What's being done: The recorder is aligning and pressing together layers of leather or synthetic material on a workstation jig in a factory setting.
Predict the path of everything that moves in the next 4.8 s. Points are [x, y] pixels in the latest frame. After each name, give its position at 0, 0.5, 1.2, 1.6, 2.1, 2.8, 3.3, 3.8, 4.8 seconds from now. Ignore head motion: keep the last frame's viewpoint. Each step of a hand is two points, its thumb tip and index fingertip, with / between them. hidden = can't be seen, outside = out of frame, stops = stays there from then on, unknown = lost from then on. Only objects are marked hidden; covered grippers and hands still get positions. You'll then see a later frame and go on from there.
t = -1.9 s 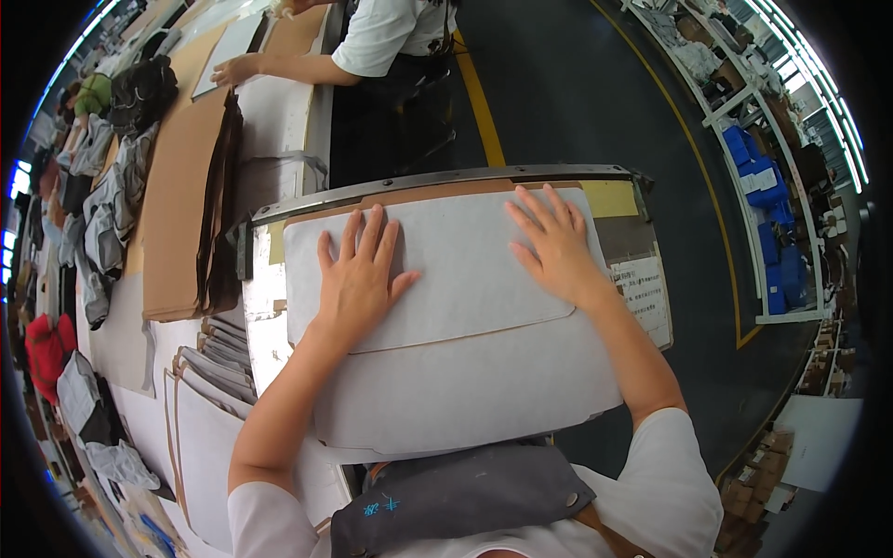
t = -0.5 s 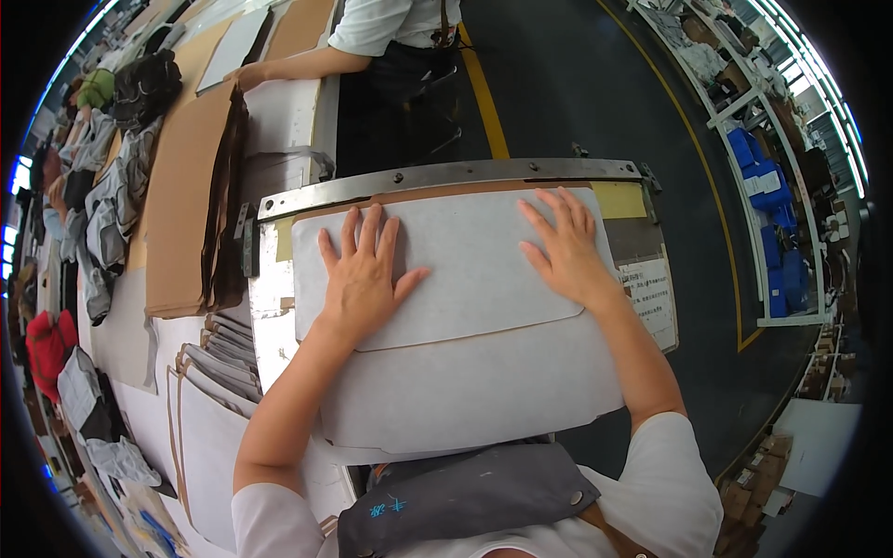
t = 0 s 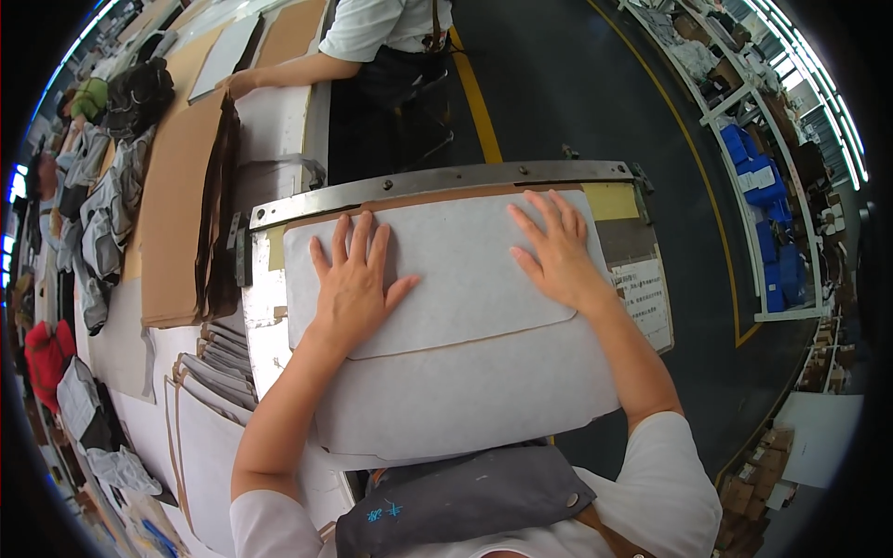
grey panel with brown edge: [444, 271] [447, 274] [460, 244] [487, 233] [223, 441] [215, 450] stops
grey panel with brown edge: [467, 391] [467, 391] [467, 391] [467, 391] [467, 391] [446, 361] [446, 363] [438, 358] [445, 264]
left hand: [408, 278]/[380, 228] [412, 276]/[375, 232] [329, 249]/[295, 234] [284, 247]/[284, 233] [178, 525]/[175, 526] [370, 332]/[343, 293] [342, 317]/[319, 298] [267, 325]/[262, 321] [422, 267]/[406, 223]
right hand: [516, 253]/[512, 213] [521, 252]/[526, 214] [589, 217]/[598, 213] [762, 199]/[758, 178] [209, 357]/[218, 346] [477, 338]/[474, 294] [470, 338]/[470, 294] [607, 271]/[610, 253] [514, 249]/[511, 207]

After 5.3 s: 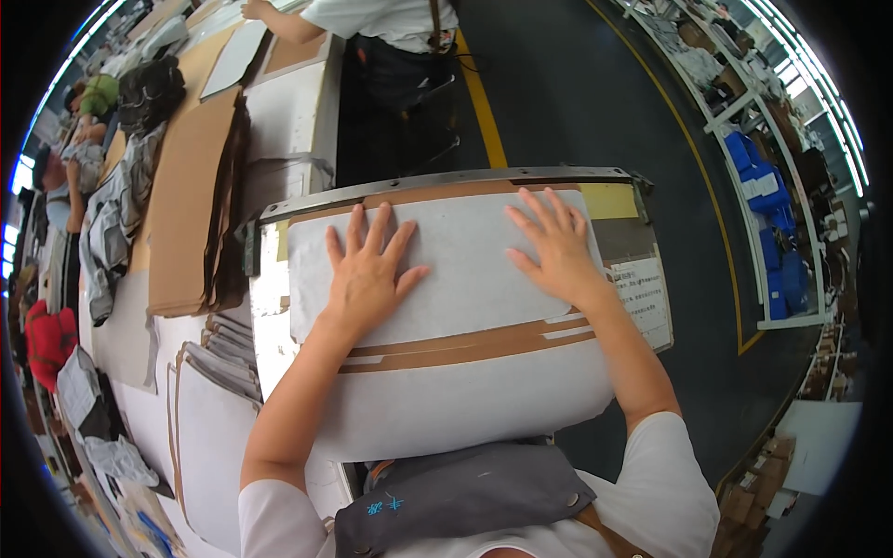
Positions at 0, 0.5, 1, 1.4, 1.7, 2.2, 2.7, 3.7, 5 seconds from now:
grey panel with brown edge: [449, 265] [448, 268] [443, 267] [448, 266] [448, 268] [448, 262] [426, 245] [215, 442] [215, 442]
grey panel with brown edge: [467, 398] [467, 398] [467, 398] [467, 398] [467, 398] [467, 398] [467, 398] [433, 395] [449, 260]
left hand: [421, 269]/[409, 225] [416, 271]/[403, 224] [411, 266]/[381, 221] [401, 266]/[375, 222] [402, 267]/[372, 224] [334, 261]/[294, 225] [276, 264]/[258, 284] [357, 381]/[341, 348] [421, 257]/[407, 209]

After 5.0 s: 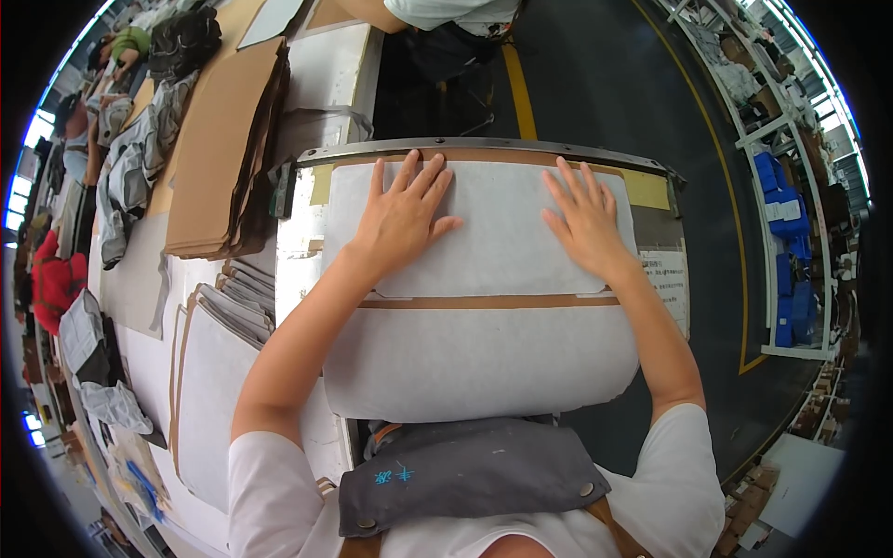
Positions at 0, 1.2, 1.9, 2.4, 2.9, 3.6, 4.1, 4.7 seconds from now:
grey panel with brown edge: [481, 227] [477, 230] [478, 231] [480, 233] [480, 236] [488, 227] [431, 268] [256, 404]
left hand: [455, 220]/[446, 171] [443, 224]/[431, 176] [451, 226]/[427, 177] [443, 225]/[416, 179] [441, 226]/[417, 182] [363, 196]/[326, 164] [197, 297]/[196, 282] [188, 465]/[185, 459]
right hand: [546, 216]/[547, 177] [543, 223]/[547, 183] [553, 225]/[555, 184] [549, 225]/[554, 185] [553, 224]/[562, 189] [604, 185]/[621, 169] [667, 206]/[659, 191] [371, 259]/[362, 233]

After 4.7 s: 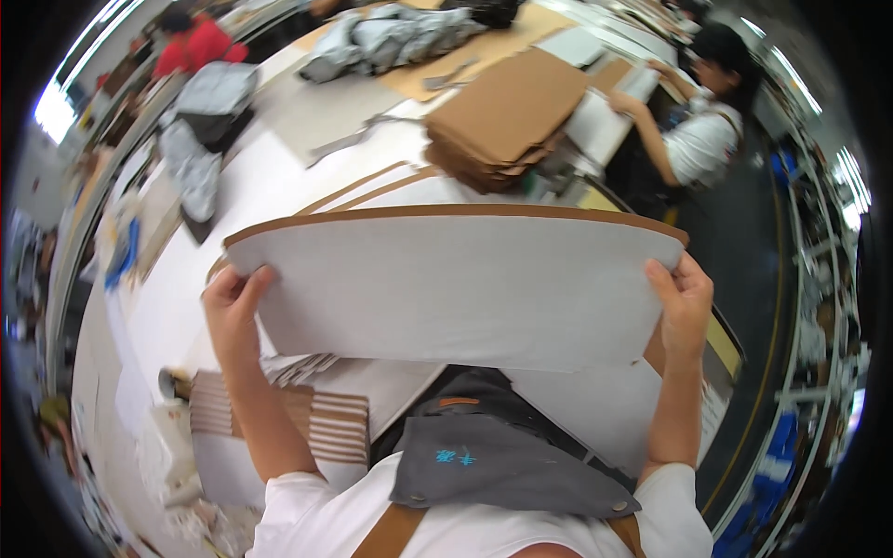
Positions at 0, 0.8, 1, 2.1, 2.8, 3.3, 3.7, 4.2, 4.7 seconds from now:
grey panel with brown edge: [458, 283] [342, 270] [356, 246] stops
grey panel with brown edge: [586, 412] [586, 412] [586, 412] [585, 381] [650, 361] [621, 312] [622, 314] [621, 314] hidden
left hand: [265, 271]/[264, 264] [208, 298]/[207, 294] [224, 272]/[202, 255] [578, 313]/[580, 301] [646, 279]/[654, 271] [618, 303]/[636, 275] stops
right hand: [645, 264]/[642, 248] [471, 179]/[470, 174] [503, 187]/[502, 175] [621, 367]/[649, 337] [729, 378]/[735, 371] [666, 345]/[681, 321] stops

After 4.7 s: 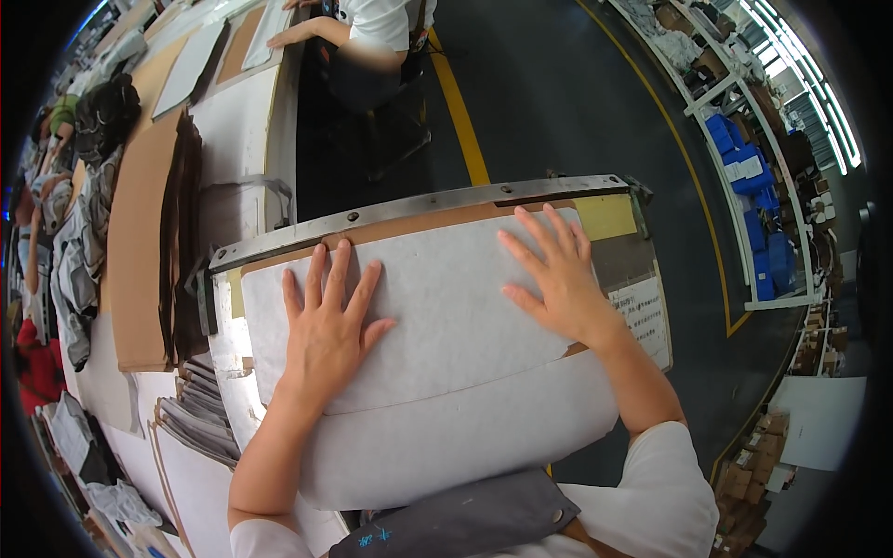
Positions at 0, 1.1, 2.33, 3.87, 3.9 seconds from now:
grey panel with brown edge: hidden [417, 310] [425, 310] [202, 507] [205, 511]

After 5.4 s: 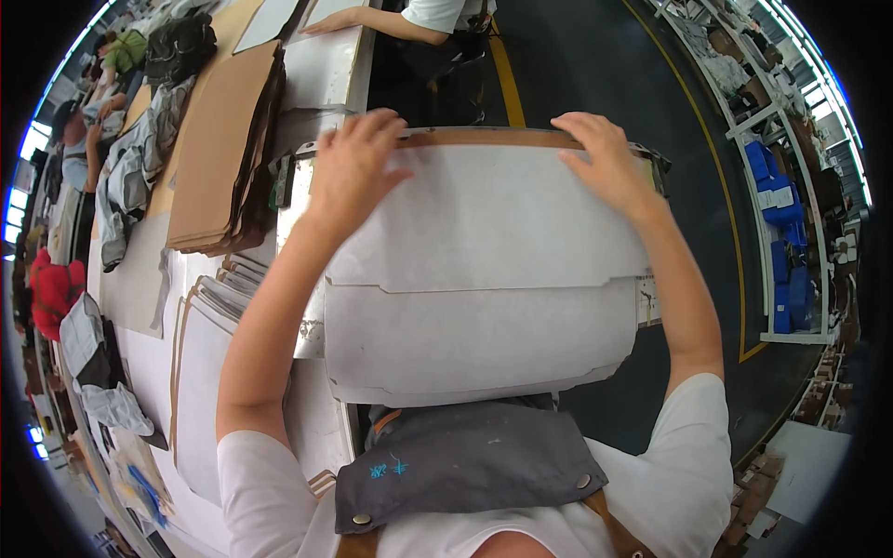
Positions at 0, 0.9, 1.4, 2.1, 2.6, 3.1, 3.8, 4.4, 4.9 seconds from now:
grey panel with brown edge: [486, 213] [470, 218] [471, 222] [470, 222] [469, 221] [469, 223] [471, 223] [474, 216] [362, 224]
right hand: [560, 161]/[558, 138] [540, 208]/[540, 170] [538, 213]/[540, 173] unknown

